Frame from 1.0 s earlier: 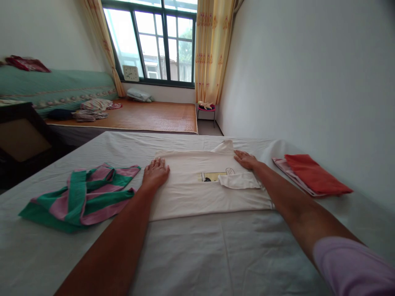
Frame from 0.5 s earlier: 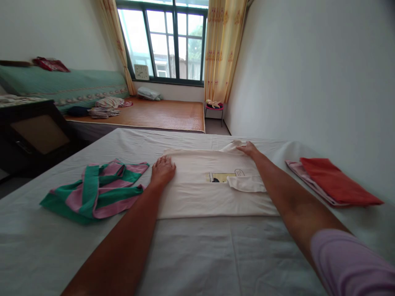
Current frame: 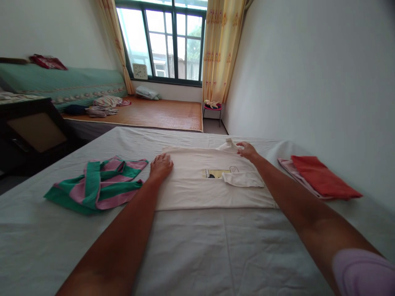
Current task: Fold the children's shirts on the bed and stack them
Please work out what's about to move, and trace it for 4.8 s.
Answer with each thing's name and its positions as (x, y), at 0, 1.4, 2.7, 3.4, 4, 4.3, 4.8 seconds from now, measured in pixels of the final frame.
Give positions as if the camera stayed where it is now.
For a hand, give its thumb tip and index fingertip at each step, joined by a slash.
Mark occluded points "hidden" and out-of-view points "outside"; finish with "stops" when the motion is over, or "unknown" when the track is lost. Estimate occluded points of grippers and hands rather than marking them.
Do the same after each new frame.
cream white shirt: (210, 178) (216, 184) (220, 190) (213, 187) stops
left hand: (171, 161)/(169, 156) (164, 168)/(170, 166) (240, 186)/(239, 171) (229, 183)/(233, 172) (238, 196)/(240, 195) (238, 202)/(245, 196) (232, 182)/(231, 185)
right hand: (236, 149)/(236, 145) (261, 174)/(257, 175) (266, 178)/(262, 178) (241, 186)/(237, 176) (250, 182)/(247, 183) (248, 183)/(246, 182) (265, 186)/(250, 184)

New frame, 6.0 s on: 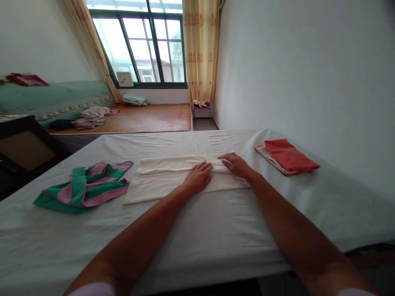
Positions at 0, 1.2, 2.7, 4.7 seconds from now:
cream white shirt: (187, 176) (194, 175) (215, 170) (218, 172)
left hand: (209, 174)/(214, 167) (153, 170)/(148, 170) (196, 188)/(208, 171) (196, 172)/(196, 162)
right hand: (222, 163)/(217, 159) (245, 155)/(241, 152) (219, 163)/(217, 159) (229, 160)/(227, 162)

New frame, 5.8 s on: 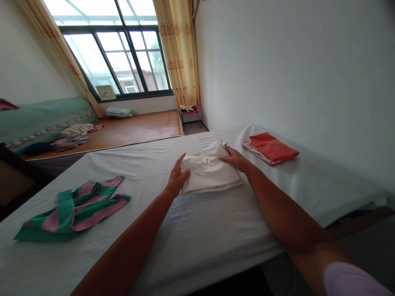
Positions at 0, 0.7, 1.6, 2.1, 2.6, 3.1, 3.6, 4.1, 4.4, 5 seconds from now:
cream white shirt: (210, 171) (209, 174) (201, 179) (244, 124) (270, 148) (273, 150) stops
green and pink striped shirt: (74, 210) (74, 210) (74, 210) (74, 210) (74, 210) (74, 210) (74, 210) (93, 202) (131, 179) (170, 182)
left hand: (192, 171)/(185, 156) (186, 177)/(199, 171) (180, 176)/(180, 167) (180, 173)/(178, 167) (181, 174)/(180, 169) (181, 178)/(185, 173) (140, 208)/(149, 193) (99, 203)/(93, 205) (140, 145)/(143, 147) (158, 176)/(158, 169)
right hand: (219, 157)/(218, 149) (219, 168)/(220, 147) (213, 171)/(208, 163) (251, 120)/(249, 117) (293, 139)/(309, 127) (254, 152)/(255, 144) (199, 179)/(192, 175) (202, 177)/(196, 173) (207, 174)/(201, 173) (203, 169)/(203, 158)

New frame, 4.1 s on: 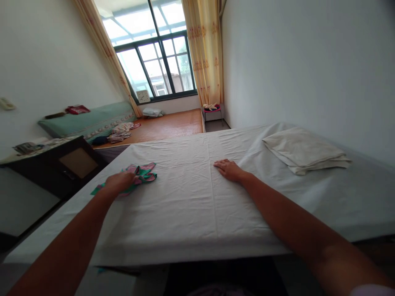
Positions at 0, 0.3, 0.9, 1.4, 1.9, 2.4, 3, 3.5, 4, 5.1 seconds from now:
green and pink striped shirt: (135, 178) (160, 163) (190, 170) (191, 165) (191, 165) (197, 172) (199, 180) stops
left hand: (138, 179)/(135, 180) (168, 137)/(170, 138) (181, 163)/(181, 159) (174, 149)/(175, 150) (187, 173)/(191, 164) (179, 205)/(186, 207) (181, 171)/(185, 171) (166, 162)/(168, 160) stops
right hand: (219, 169)/(213, 165) (224, 167)/(218, 166) (220, 161)/(221, 152) (230, 149)/(230, 152) (222, 165)/(220, 155) (243, 159)/(243, 161) (226, 161)/(223, 158) (224, 163)/(222, 164) (220, 153)/(218, 154) (203, 147)/(202, 145)

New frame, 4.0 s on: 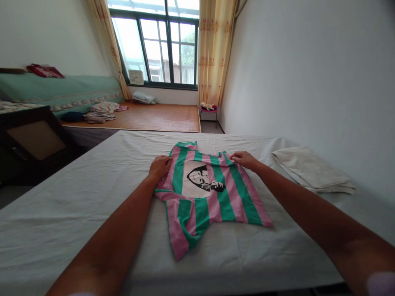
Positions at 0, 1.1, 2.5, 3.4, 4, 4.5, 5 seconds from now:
green and pink striped shirt: (207, 189) (203, 189) (205, 185) (215, 191) (205, 172) stops
left hand: (170, 162)/(173, 160) (167, 161)/(170, 159) (163, 162)/(167, 159) (172, 227)/(172, 224) (178, 166)/(176, 167) (171, 180)/(173, 165) (174, 171)/(180, 174)
right hand: (233, 160)/(230, 161) (214, 150)/(211, 147) (238, 174)/(233, 166) (272, 217)/(262, 219) (246, 167)/(245, 165) (250, 185)/(245, 184) (248, 183)/(243, 183)

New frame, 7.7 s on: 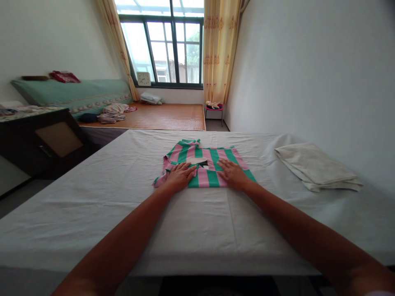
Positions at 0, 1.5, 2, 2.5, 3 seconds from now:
left hand: (194, 173)/(196, 167) (192, 174)/(196, 168) (186, 170)/(186, 164) stops
right hand: (220, 173)/(218, 163) (238, 162)/(237, 156) (218, 171)/(215, 164) (224, 157)/(223, 153) (213, 158)/(212, 153)

